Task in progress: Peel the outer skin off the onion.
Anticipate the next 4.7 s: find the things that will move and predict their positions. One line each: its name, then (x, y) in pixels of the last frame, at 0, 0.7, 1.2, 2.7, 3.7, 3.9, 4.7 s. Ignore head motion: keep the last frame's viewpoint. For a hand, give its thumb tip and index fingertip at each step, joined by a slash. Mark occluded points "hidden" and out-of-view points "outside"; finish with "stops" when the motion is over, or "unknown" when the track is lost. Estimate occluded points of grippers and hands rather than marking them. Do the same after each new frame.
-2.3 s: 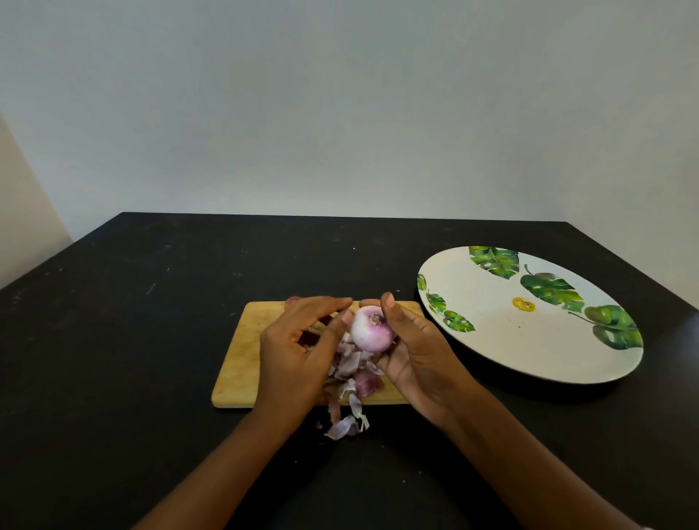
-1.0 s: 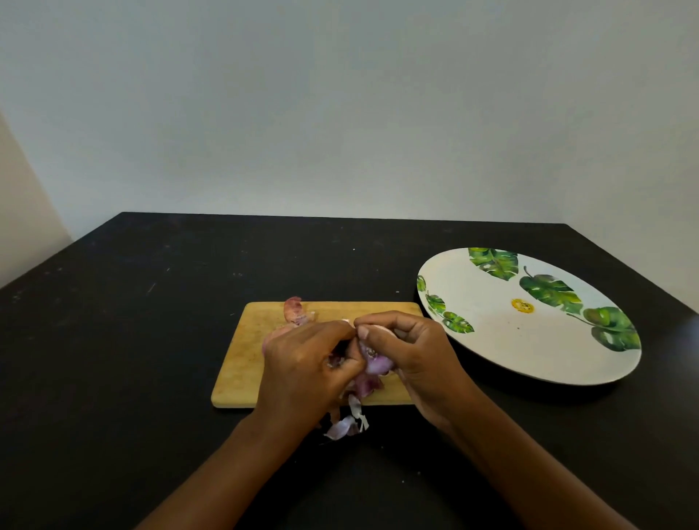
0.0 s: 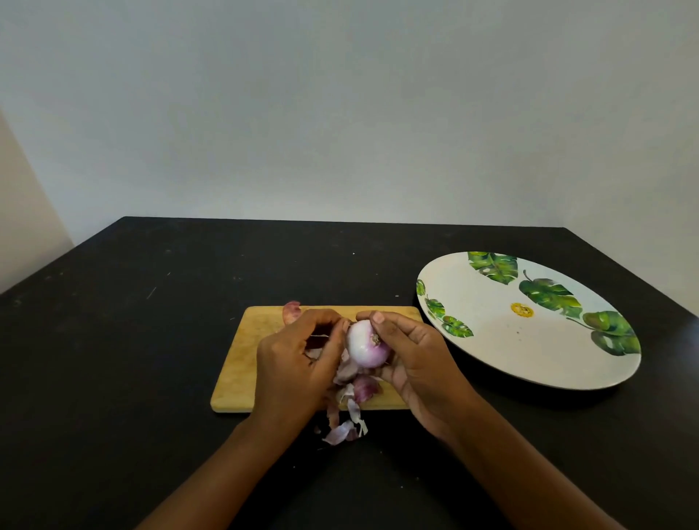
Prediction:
pale purple-white onion: (369, 343) (374, 343) (368, 355) (366, 341) (375, 331) (372, 334) (387, 323)
left hand: (342, 322)/(346, 318) (358, 333)/(362, 319) (362, 352)/(356, 314) (342, 330)/(345, 316) (356, 328)/(362, 316) (345, 325)/(355, 315) (347, 339)/(362, 321)
right hand: (371, 315)/(358, 319) (371, 319)/(361, 317) (354, 339)/(349, 324) (374, 322)/(357, 313) (384, 311)/(369, 303) (384, 314)/(363, 307) (395, 306)/(385, 304)

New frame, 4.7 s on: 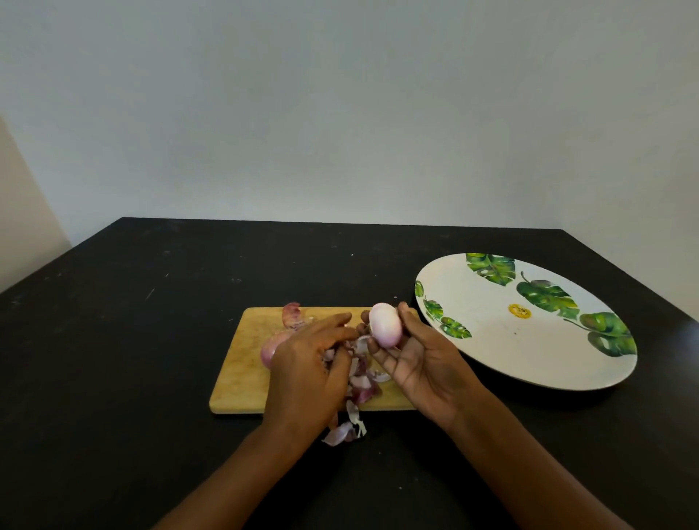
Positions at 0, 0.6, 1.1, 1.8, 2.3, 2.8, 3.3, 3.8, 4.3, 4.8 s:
pale purple-white onion: (386, 325) (364, 334) (367, 342) (370, 344) (375, 344) (368, 349) (365, 343) (366, 343) (363, 344) (366, 338)
left hand: (346, 340)/(361, 322) (349, 322)/(353, 305) (350, 340)/(347, 328) (354, 339)/(353, 331) (358, 342)/(362, 330) (356, 349)/(348, 344) (350, 333)/(348, 330) (357, 343)/(347, 308) (355, 340)/(351, 318) (332, 325)/(345, 316)
right hand: (393, 307)/(383, 306) (352, 349)/(359, 312) (360, 327)/(357, 315) (362, 332)/(359, 320) (362, 331)/(362, 318) (356, 338)/(356, 323) (362, 327)/(357, 315) (362, 333)/(359, 316) (361, 331)/(355, 317) (371, 322)/(352, 313)

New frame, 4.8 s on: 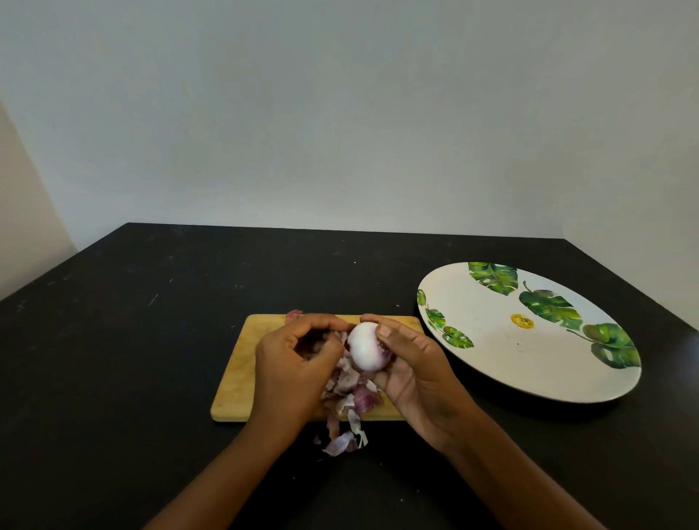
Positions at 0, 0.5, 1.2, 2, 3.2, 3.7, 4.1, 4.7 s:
pale purple-white onion: (369, 346) (371, 344) (382, 334) (373, 354) (365, 358) (367, 356) (366, 358) (369, 353)
left hand: (335, 333)/(348, 325) (349, 334)/(354, 325) (333, 337)/(333, 324) (363, 348)/(363, 330) (347, 336)/(352, 326) (354, 349)/(355, 327) (363, 342)/(360, 332) (349, 337)/(351, 324)
right hand: (374, 331)/(355, 321) (377, 331)/(358, 317) (398, 330)/(358, 313) (373, 330)/(352, 328) (357, 344)/(356, 332) (363, 339)/(362, 328) (365, 341)/(357, 329) (371, 335)/(362, 327)

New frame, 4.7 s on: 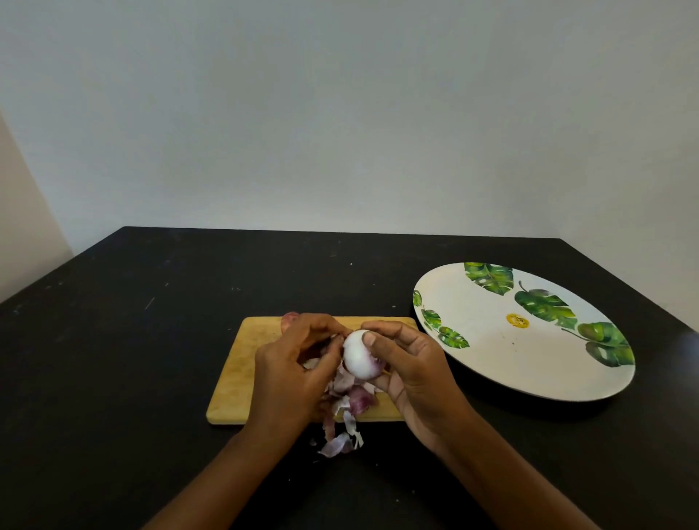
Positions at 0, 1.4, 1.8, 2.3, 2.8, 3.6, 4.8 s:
left hand: (343, 338)/(345, 326) (349, 350)/(345, 319) (340, 344)/(337, 327) (343, 355)/(339, 329) (350, 353)/(328, 326) (348, 351)/(343, 321) (342, 338)/(349, 326)
right hand: (365, 336)/(357, 328) (362, 337)/(359, 329) (356, 343)/(355, 334) (360, 345)/(354, 333) (355, 346)/(356, 335) (355, 347)/(352, 337) (372, 327)/(359, 312)

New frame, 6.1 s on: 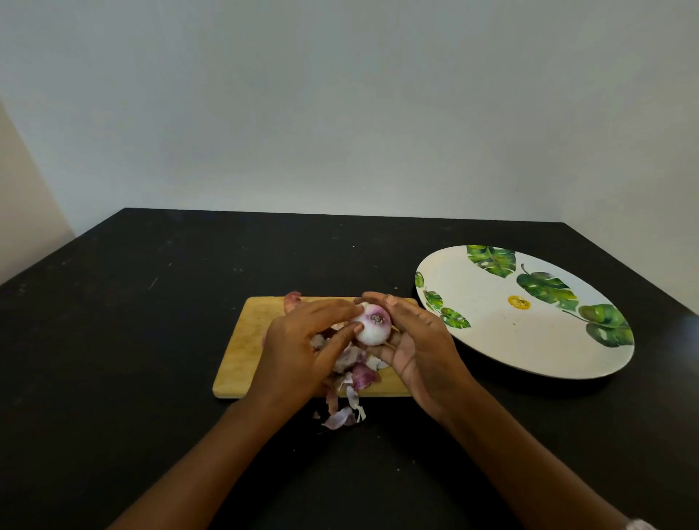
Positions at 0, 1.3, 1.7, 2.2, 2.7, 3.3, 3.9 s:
pale purple-white onion: (371, 325) (359, 334) (364, 338) (360, 339) (383, 322) (364, 321) (355, 324)
left hand: (358, 322)/(362, 302) (341, 324)/(343, 315) (356, 320)/(363, 310) (339, 318)/(341, 315) (334, 309)/(340, 296) (344, 315)/(353, 301) (322, 302)/(341, 287)
right hand: (381, 299)/(364, 295) (359, 322)/(347, 302) (362, 323)/(352, 316) (353, 326)/(351, 315) (383, 310)/(374, 295) (365, 315)/(357, 295) (355, 317)/(352, 297)

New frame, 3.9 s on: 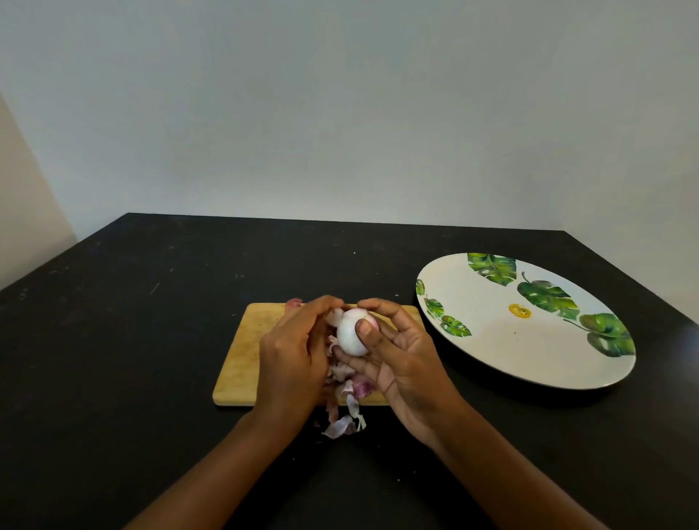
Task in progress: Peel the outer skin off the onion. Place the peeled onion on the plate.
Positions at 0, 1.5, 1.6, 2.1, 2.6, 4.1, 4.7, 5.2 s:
pale purple-white onion: (356, 332) (351, 335) (356, 333) (362, 324) (386, 305) (482, 316) stops
pinkish-red onion: hidden hidden hidden hidden (272, 345) hidden (285, 346) (299, 302)
left hand: (324, 310)/(342, 295) (334, 310)/(342, 303) (345, 313)/(349, 305) (329, 312)/(338, 299) (355, 319)/(355, 291) (317, 307)/(322, 288) (299, 352)/(302, 311) (304, 294)/(307, 281)
right hand: (357, 325)/(354, 305) (351, 337)/(348, 309) (351, 338)/(352, 308) (369, 320)/(357, 298) (403, 294)/(377, 295) (466, 317)/(480, 294) (464, 301)/(492, 266) (375, 326)/(377, 286)

